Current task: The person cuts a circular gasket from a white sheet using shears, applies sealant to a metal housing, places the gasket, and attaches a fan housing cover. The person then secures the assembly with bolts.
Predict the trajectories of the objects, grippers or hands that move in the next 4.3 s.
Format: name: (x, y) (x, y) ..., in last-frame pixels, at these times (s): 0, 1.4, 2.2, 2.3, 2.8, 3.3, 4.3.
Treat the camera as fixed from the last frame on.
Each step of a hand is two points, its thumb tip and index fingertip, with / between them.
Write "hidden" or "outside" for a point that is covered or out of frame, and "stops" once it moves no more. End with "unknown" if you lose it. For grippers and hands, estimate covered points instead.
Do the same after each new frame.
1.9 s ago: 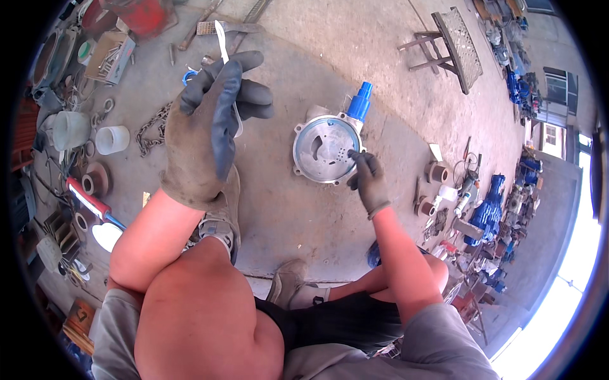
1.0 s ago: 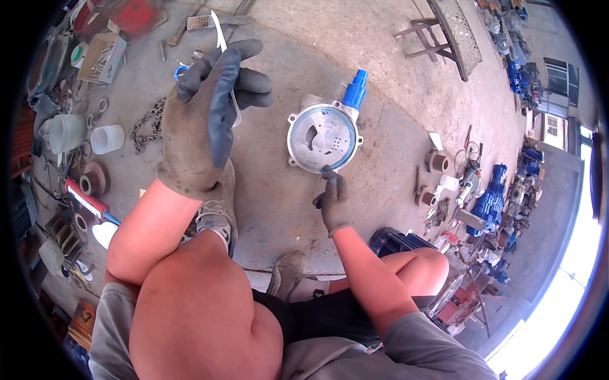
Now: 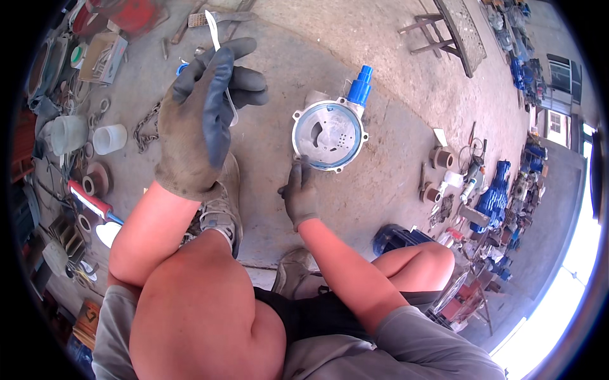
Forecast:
white ring gasket: (217, 47) (200, 52) (251, 34) (244, 32) (334, 63) (354, 86) (340, 137)
left hand: (217, 58)/(248, 48) (203, 65)/(233, 50) (224, 63)/(251, 51) (220, 62)/(247, 50) (296, 121)/(302, 117) (320, 146)/(329, 111) (304, 129)/(297, 125)
right hand: (300, 166)/(299, 165) (387, 139)/(361, 128) (349, 81)/(336, 96) (319, 84)/(315, 93) (356, 127)/(351, 113) (358, 140)/(348, 134) (325, 191)/(327, 189)

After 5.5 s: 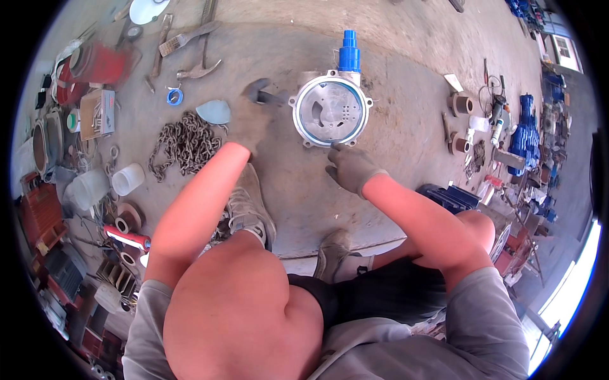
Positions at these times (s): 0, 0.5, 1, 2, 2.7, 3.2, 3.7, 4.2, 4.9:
left hand: (282, 98)/(268, 86) (241, 112)/(234, 106) (247, 114)/(240, 106) (253, 118)/(246, 106) (257, 123)/(252, 111) (258, 125)/(254, 114) (254, 127)/(250, 116) (254, 126)/(251, 115) (249, 128)/(246, 118)
right hand: (331, 168)/(336, 159) (296, 136)/(305, 130) (344, 92)/(344, 89) (366, 124)/(362, 126) (324, 167)/(327, 163) (352, 148)/(342, 147) (281, 163)/(293, 154) (299, 150)/(310, 140) (344, 115)/(352, 116)

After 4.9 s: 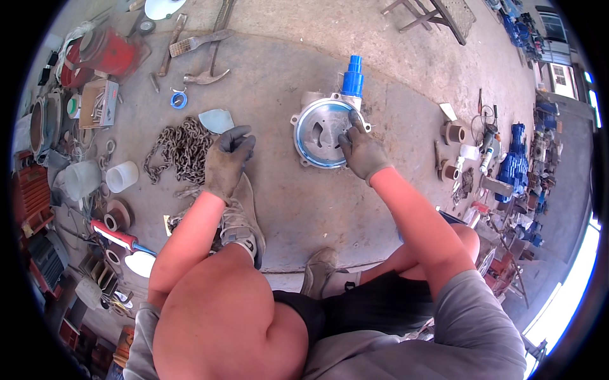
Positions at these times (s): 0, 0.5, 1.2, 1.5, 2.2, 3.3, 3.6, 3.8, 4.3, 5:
right hand: (342, 138)/(350, 139) (312, 131)/(320, 130) (316, 118)/(324, 121) (292, 161)/(299, 162) (361, 153)/(366, 152) (325, 183)/(330, 179) (305, 154)/(313, 150) (310, 163)/(312, 157) (310, 144)/(312, 140) (353, 132)/(354, 129)

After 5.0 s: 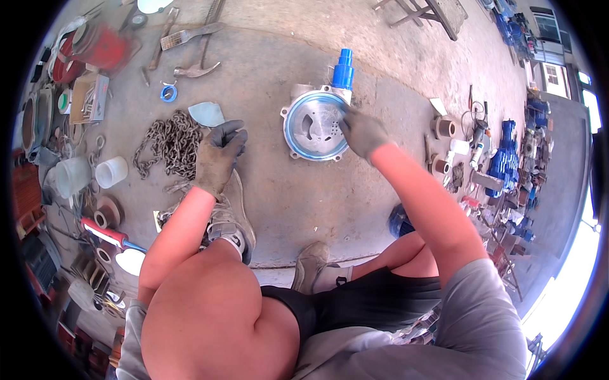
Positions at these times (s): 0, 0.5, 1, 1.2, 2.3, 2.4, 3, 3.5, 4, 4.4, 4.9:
dirty grey rag: (174, 211) (174, 211) (174, 211) (174, 211) (174, 211) (174, 211) (174, 211) (174, 211) (174, 211) (189, 218) (136, 188)
left hand: (244, 134)/(241, 125) (249, 137)/(246, 129) (250, 138)/(246, 130) (247, 139)/(245, 130) (244, 140)/(242, 131) (245, 142)/(242, 133) (245, 142)/(242, 132) (226, 149)/(221, 137) (199, 240)/(195, 218) (192, 228)/(188, 223) (141, 189)/(146, 179)
right hand: (342, 124)/(343, 121) (337, 144)/(341, 142) (283, 149)/(289, 150) (326, 173)/(329, 165) (312, 155)/(294, 139) (310, 141)/(298, 122) (314, 127)/(313, 97) (283, 154)/(284, 124) (276, 122)/(254, 130) (238, 121)/(209, 143) (170, 145)/(153, 166)

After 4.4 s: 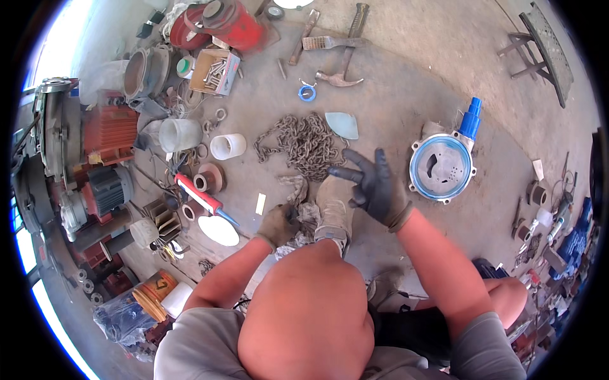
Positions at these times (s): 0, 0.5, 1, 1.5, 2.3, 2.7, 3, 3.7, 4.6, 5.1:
round metal housing cover with blue pipe: (442, 166) (442, 166) (442, 166) (442, 166) (442, 166) (442, 166) (427, 155) (430, 206) (417, 225) (417, 223)
dirty grey rag: (301, 214) (270, 175) (291, 172) (313, 178) (276, 200) stops
left hand: (294, 220)/(291, 214) (267, 176)/(274, 168) (270, 136)/(271, 135) (295, 155)/(290, 147) (359, 154)/(343, 125) (484, 103)/(456, 93) (464, 90)/(459, 93) (465, 264)/(488, 253) (429, 228)/(413, 252) (418, 235)/(411, 240)
right hand: (382, 146)/(344, 154) (315, 149)/(282, 157) (366, 140)/(310, 150) (312, 193)/(309, 176) (557, 257)/(528, 267) (479, 285)/(486, 260) (475, 305)/(474, 282) (473, 234)/(449, 229) (450, 245)/(432, 260) (446, 247)/(435, 257)

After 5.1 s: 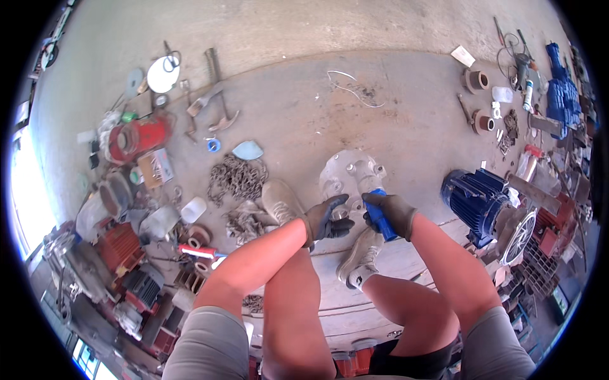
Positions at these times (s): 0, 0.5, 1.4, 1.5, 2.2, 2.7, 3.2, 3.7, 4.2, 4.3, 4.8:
white ring gasket: hidden hidden outside (494, 368) (493, 357) hidden hidden hidden hidden hidden hidden
round metal housing cover with blue pipe: (352, 182) (367, 344) (474, 379) (479, 367) (475, 358) (466, 348) (423, 345) (418, 319) (405, 280) (406, 268) (406, 252)
left hand: (344, 197)/(348, 201) outside/(410, 365) (522, 362)/(526, 341) (523, 352)/(525, 332) (513, 336)/(517, 322) (507, 339)/(504, 330) (462, 345)/(458, 336) (454, 330)/(451, 323) (422, 279)/(420, 290) (420, 272)/(416, 284) (415, 246)/(403, 262)
right hand: (366, 197)/(367, 208) outside/(452, 370) unknown

